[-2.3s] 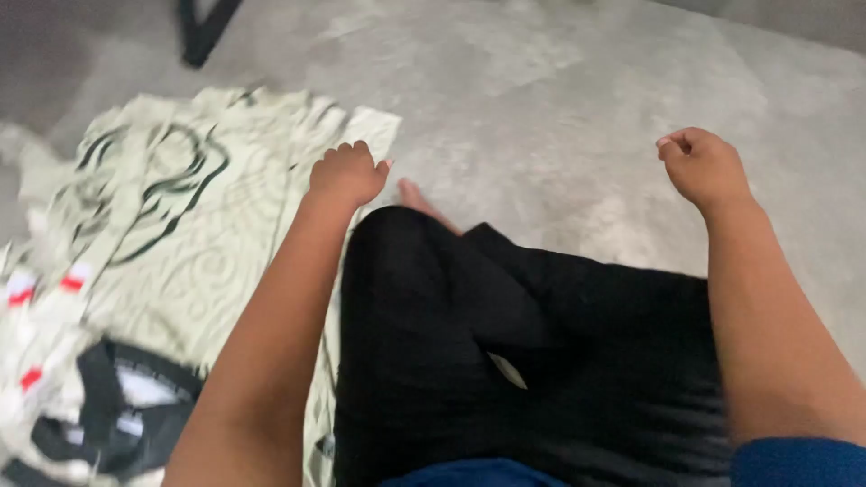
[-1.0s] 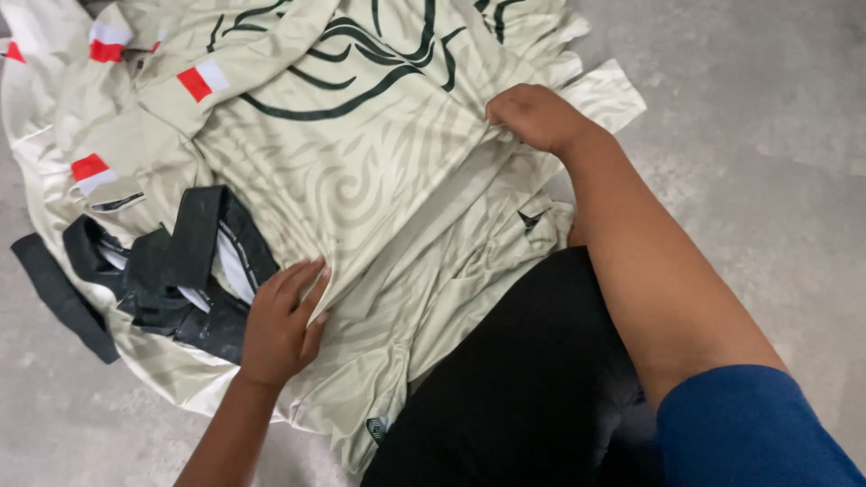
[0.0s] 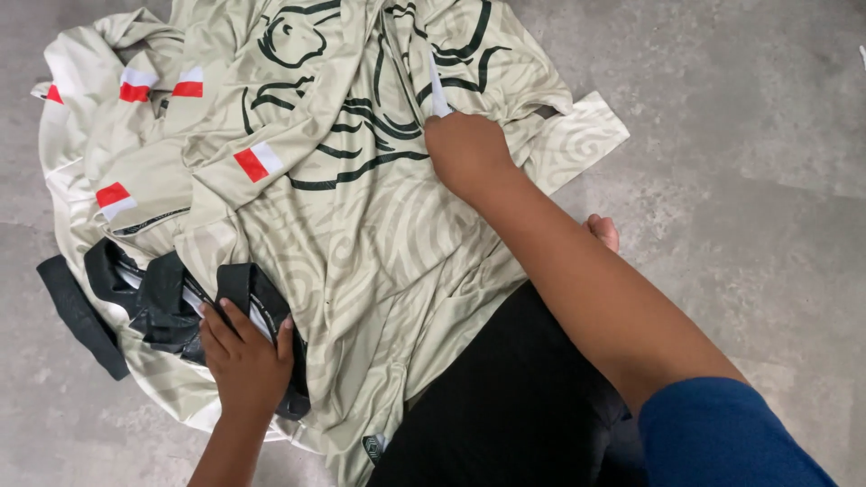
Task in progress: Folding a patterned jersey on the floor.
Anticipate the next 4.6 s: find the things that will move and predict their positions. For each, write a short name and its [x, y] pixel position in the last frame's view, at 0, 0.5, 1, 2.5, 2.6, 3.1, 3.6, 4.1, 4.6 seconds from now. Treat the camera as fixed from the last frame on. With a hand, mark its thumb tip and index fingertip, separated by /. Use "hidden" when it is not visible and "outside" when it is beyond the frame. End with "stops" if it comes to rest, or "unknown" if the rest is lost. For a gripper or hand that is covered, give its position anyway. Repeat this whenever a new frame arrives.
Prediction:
cream patterned jersey with dark collar: [363, 196] [370, 196] [703, 188] [850, 283] outside [849, 263] [835, 284] outside [855, 274]
left hand: [286, 319]/[224, 302] [342, 317]/[300, 279] [583, 210]/[592, 172] [819, 168]/[808, 123] [828, 157]/[805, 132] [806, 181]/[789, 165] [746, 132]/[734, 94] [811, 173]/[819, 127] [788, 160]/[800, 144]
right hand: [461, 147]/[446, 147] [522, 112]/[534, 118] outside outside outside outside outside outside outside

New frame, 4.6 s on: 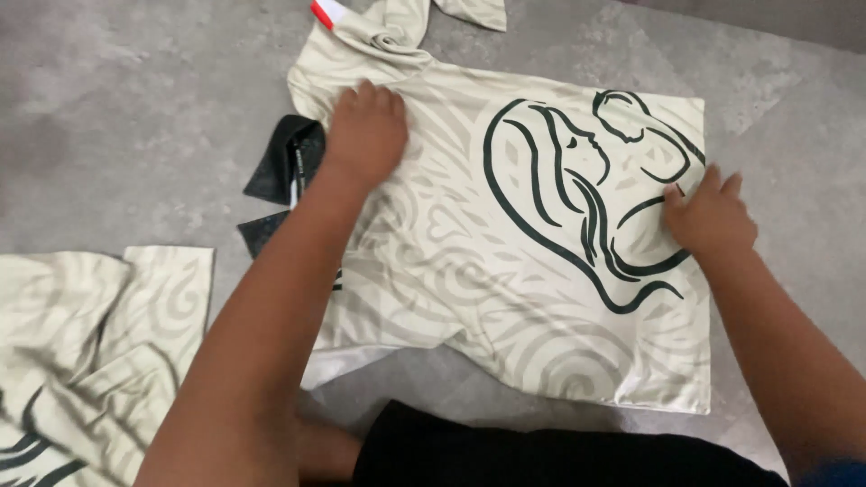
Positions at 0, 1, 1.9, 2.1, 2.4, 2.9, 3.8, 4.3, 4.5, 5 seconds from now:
cream patterned jersey with dark collar: [494, 223] [502, 251] [497, 231] [493, 230] [498, 227] [510, 233] [509, 237] [505, 235] [513, 221] [519, 232]
left hand: [394, 118]/[390, 94] [322, 265]/[272, 238] [255, 176]/[267, 199] [270, 150]/[263, 142] [281, 200]/[261, 231] [370, 311]/[324, 299] [400, 359]/[400, 359] [429, 344]/[428, 334] [432, 374]/[425, 344] [433, 367]/[483, 392]
right hand: [669, 184]/[718, 167] [628, 354]/[636, 334] [644, 281]/[653, 283] [649, 285]/[654, 287] [683, 294]/[718, 302] [689, 339]/[709, 330] [693, 304]/[705, 294] [692, 307]/[703, 299] [691, 297]/[703, 289] [695, 304]/[711, 303]

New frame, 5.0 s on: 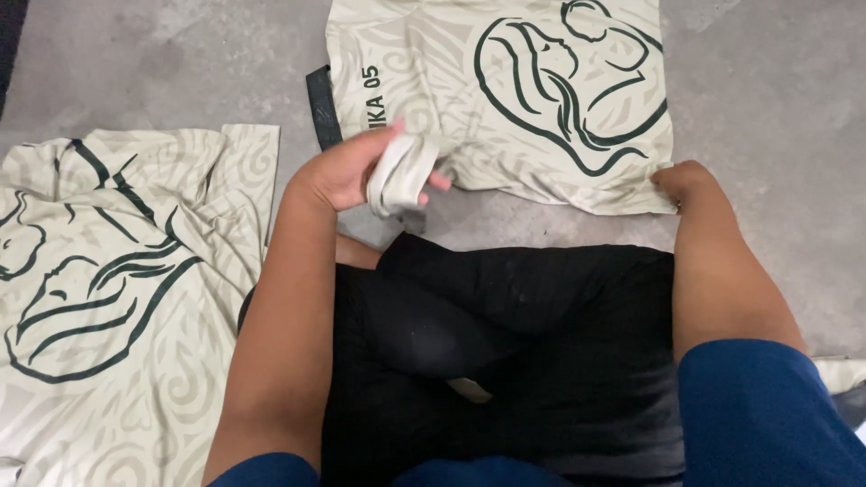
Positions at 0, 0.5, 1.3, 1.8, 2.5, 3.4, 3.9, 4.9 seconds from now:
cream patterned jersey with dark collar: [487, 97] [485, 96] [473, 129] [508, 105] [495, 106] [488, 95] [488, 92] [493, 97]
left hand: [405, 122]/[442, 160] [415, 177]/[387, 173] [423, 30]/[415, 23] unknown
right hand: [652, 179]/[671, 182] [655, 182]/[665, 184] [603, 66]/[621, 52] [629, 41]/[669, 6] [612, 202]/[601, 180] [536, 204]/[529, 221] [533, 94]/[488, 94] [440, 214]/[444, 195]

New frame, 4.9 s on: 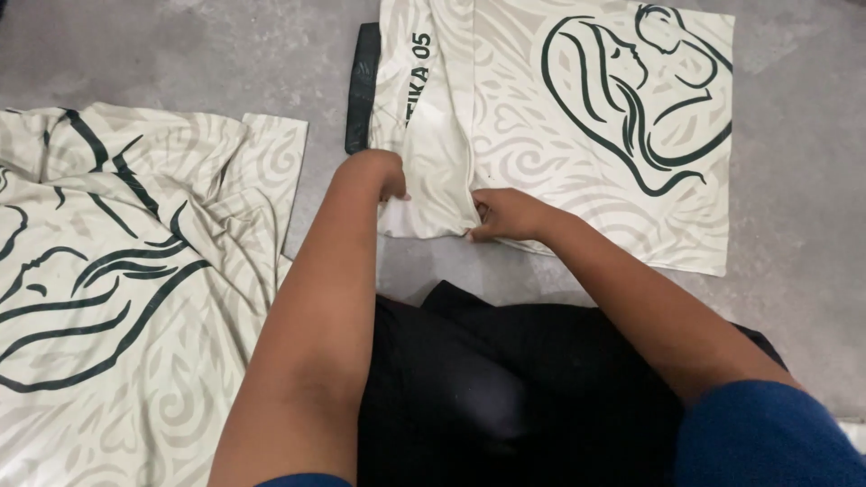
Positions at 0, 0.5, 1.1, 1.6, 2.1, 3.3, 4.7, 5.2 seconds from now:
left hand: [410, 198]/[390, 196] [385, 199]/[371, 205] [390, 194]/[371, 190] [380, 199]/[363, 196] [391, 197]/[378, 194] [385, 190]/[378, 187] [393, 205]/[369, 202] [378, 208]/[362, 204]
right hand: [472, 240]/[476, 219] [598, 256]/[625, 261] [695, 259]/[720, 266] [633, 188]/[664, 183] [472, 127]/[491, 106] [539, 164]/[558, 151] [651, 231]/[655, 237] [635, 237]/[639, 241]

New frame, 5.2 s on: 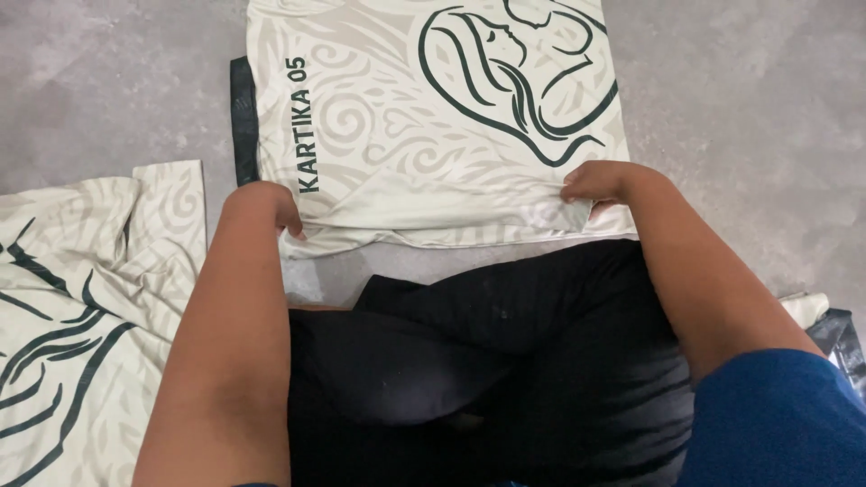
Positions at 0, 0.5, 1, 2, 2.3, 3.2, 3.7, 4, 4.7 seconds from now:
cream patterned jersey with dark collar: [430, 111] [434, 116] [432, 112] [443, 121] [444, 121] [427, 122] [438, 121] [424, 110] [419, 91]
left hand: [300, 236]/[283, 235] [372, 184]/[340, 163] [377, 215]/[367, 165] [308, 266]/[306, 252] [318, 253]/[302, 240] [276, 271]/[315, 245] [286, 258]/[303, 226] [275, 157]/[278, 164] [313, 161]/[294, 132]
right hand: [558, 196]/[565, 198] [570, 184]/[570, 184] [588, 209]/[592, 199] [602, 174]/[601, 183] [605, 176]/[605, 184] [606, 235]/[592, 212] [613, 230]/[603, 198] [577, 127]/[586, 129] [565, 124]/[570, 91]

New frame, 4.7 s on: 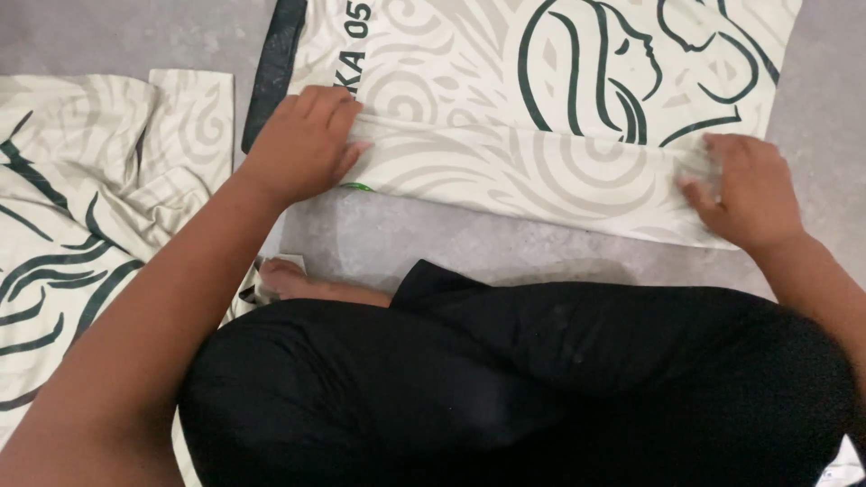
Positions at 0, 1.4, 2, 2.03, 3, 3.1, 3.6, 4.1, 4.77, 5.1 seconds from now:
cream patterned jersey with dark collar: [521, 88] [521, 122] [527, 118] [530, 118] [514, 111] [511, 109] [523, 138] [513, 169] [501, 163] [497, 165]
left hand: [362, 148]/[349, 103] [306, 222]/[273, 180] [287, 177]/[261, 192] [281, 176]/[258, 184] [432, 221]/[466, 182] [407, 205]/[439, 165] [379, 200]/[387, 135] [460, 79]/[439, 12] [471, 32]/outside [472, 46]/outside
right hand: [687, 182]/[716, 140] [687, 209]/[697, 215] [695, 210]/[705, 219] [697, 211]/[708, 217] [646, 253]/[648, 201] [692, 237]/[701, 190] [663, 285]/[689, 234] [578, 87]/[585, 60] outside [398, 79]/[393, 52]

